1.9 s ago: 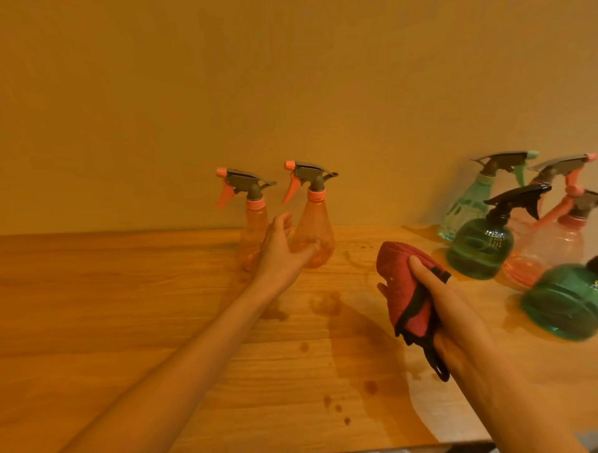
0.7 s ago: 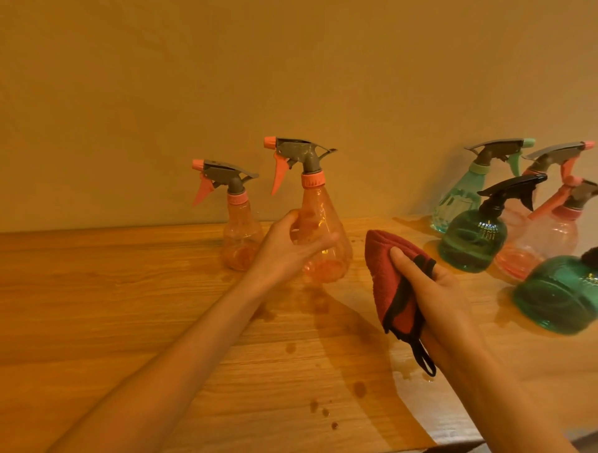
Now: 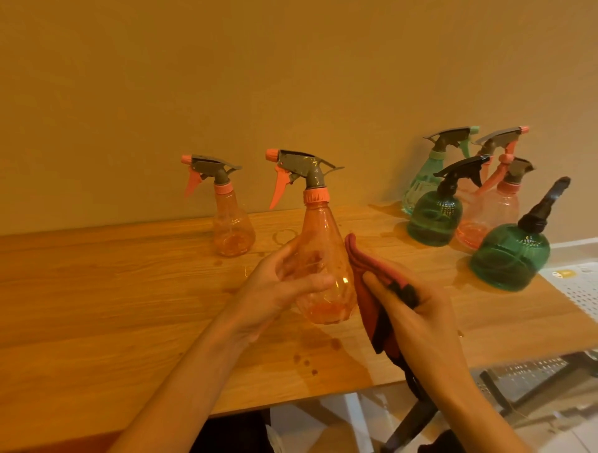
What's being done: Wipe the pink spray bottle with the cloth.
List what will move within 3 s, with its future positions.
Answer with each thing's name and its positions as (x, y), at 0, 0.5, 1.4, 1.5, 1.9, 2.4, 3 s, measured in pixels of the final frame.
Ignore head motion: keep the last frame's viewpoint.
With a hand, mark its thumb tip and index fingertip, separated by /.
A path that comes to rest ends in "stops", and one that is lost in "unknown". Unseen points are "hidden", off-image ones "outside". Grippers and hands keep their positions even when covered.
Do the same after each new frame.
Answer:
pink translucent spray bottle: (322, 246) (328, 251) (330, 249) (331, 248) (324, 241) (329, 241) (331, 235)
red cloth with black trim: (374, 297) (356, 231) (358, 280) (359, 256) (352, 288) (354, 241) (356, 252)
left hand: (333, 286)/(318, 236) (336, 287)/(326, 244) (344, 308)/(325, 245) (345, 306)/(327, 243) (338, 297)/(319, 238) (343, 295)/(322, 235) (341, 282)/(327, 231)
right hand: (369, 278)/(359, 249) (345, 242)/(342, 197) (346, 292)/(339, 248) (346, 266)/(340, 223) (344, 299)/(334, 258) (342, 252)/(334, 213) (345, 262)/(334, 222)

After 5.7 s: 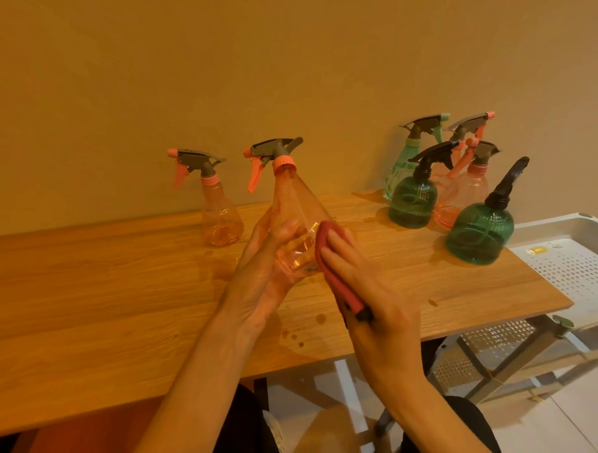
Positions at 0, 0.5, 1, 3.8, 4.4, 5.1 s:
pink translucent spray bottle: hidden hidden (323, 223) (310, 211) (325, 224) (324, 224)
red cloth with black trim: hidden hidden (355, 208) (353, 261) (356, 210) (355, 214)

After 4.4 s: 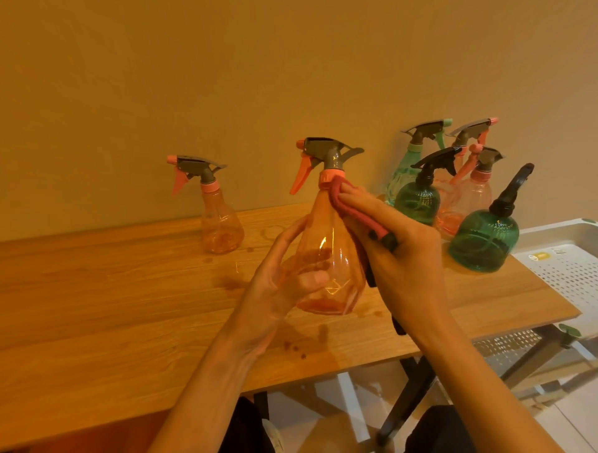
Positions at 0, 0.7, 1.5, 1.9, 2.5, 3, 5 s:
pink translucent spray bottle: (329, 234) (328, 234) (315, 226) (316, 228) (313, 222) (319, 226) hidden
red cloth with black trim: (360, 219) (360, 224) (361, 286) (358, 269) (357, 261) (361, 279) hidden
left hand: (340, 283)/(316, 217) (340, 282)/(315, 216) (336, 271)/(303, 218) (336, 275)/(307, 223) (329, 265)/(303, 217) (336, 269)/(308, 218) unknown
right hand: (345, 227)/(344, 191) (348, 234)/(348, 197) (349, 296)/(349, 259) (346, 277)/(345, 240) (346, 271)/(344, 237) (356, 288)/(348, 251) unknown

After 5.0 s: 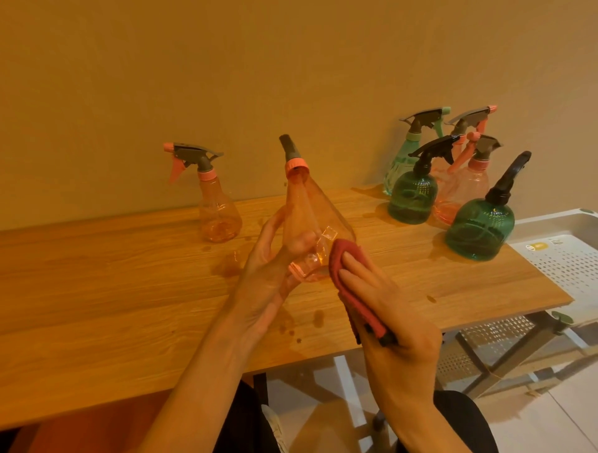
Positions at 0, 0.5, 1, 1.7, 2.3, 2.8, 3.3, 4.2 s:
pink translucent spray bottle: hidden hidden (302, 215) (317, 222) (315, 218) (316, 222) (311, 214) (295, 208)
red cloth with black trim: hidden hidden (346, 261) (347, 237) (323, 218) (327, 213) (324, 228) (332, 236)

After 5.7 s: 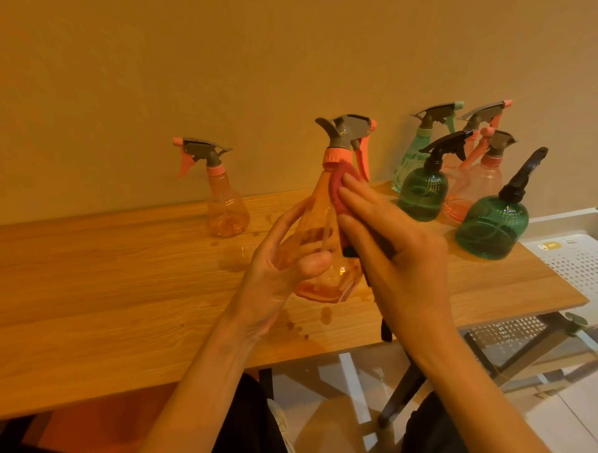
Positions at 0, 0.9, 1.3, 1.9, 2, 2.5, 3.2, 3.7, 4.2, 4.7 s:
pink translucent spray bottle: (327, 219) (316, 213) (312, 208) (314, 201) (315, 207) (318, 212) (317, 206) (325, 221) (325, 221) (323, 209)
red cloth with black trim: (342, 201) (353, 265) (340, 234) (340, 252) (337, 246) (336, 211) (340, 250) (349, 231) (358, 241) (364, 263)
left hand: (341, 259)/(314, 200) (332, 246)/(310, 209) (334, 239)/(307, 195) (330, 242)/(303, 190) (327, 249)/(305, 193) (340, 253)/(306, 192) (335, 255)/(305, 188) (346, 264)/(317, 202) (339, 260)/(319, 202) (343, 249)/(314, 192)
right hand: (342, 222)/(344, 184) (352, 294)/(355, 255) (338, 260)/(343, 219) (339, 280)/(339, 238) (340, 274)/(338, 233) (339, 237)/(337, 199) (342, 279)/(338, 236) (346, 254)/(348, 213) (355, 254)/(354, 217) (359, 281)/(367, 236)

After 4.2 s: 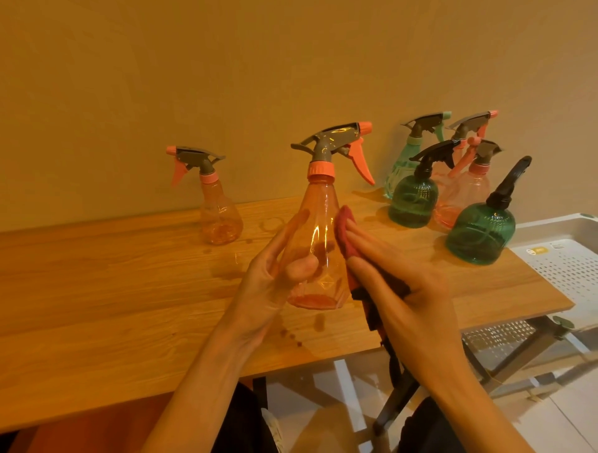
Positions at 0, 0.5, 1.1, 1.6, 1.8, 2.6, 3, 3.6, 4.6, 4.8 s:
pink translucent spray bottle: (318, 230) (315, 217) (327, 236) (330, 241) (329, 245) (330, 247) (327, 244) (330, 252) stops
red cloth with black trim: (349, 249) (356, 271) (368, 219) (339, 191) (333, 198) (343, 207) (344, 206) (356, 170) (367, 158) (380, 148)
left hand: (331, 269)/(312, 210) (335, 257)/(306, 201) (346, 279)/(312, 205) (352, 283)/(321, 209) (351, 283)/(321, 212) (353, 286)/(321, 215) (339, 282)/(319, 209) (343, 291)/(320, 219) (348, 291)/(324, 218) (347, 294)/(326, 219)
right hand: (347, 262)/(346, 225) (351, 289)/(359, 244) (361, 248)/(373, 209) (338, 226)/(340, 188) (335, 232)/(333, 195) (345, 237)/(348, 199) (346, 242)/(351, 202) (354, 210)/(361, 171) (366, 202)/(368, 160) (378, 191)/(382, 152)

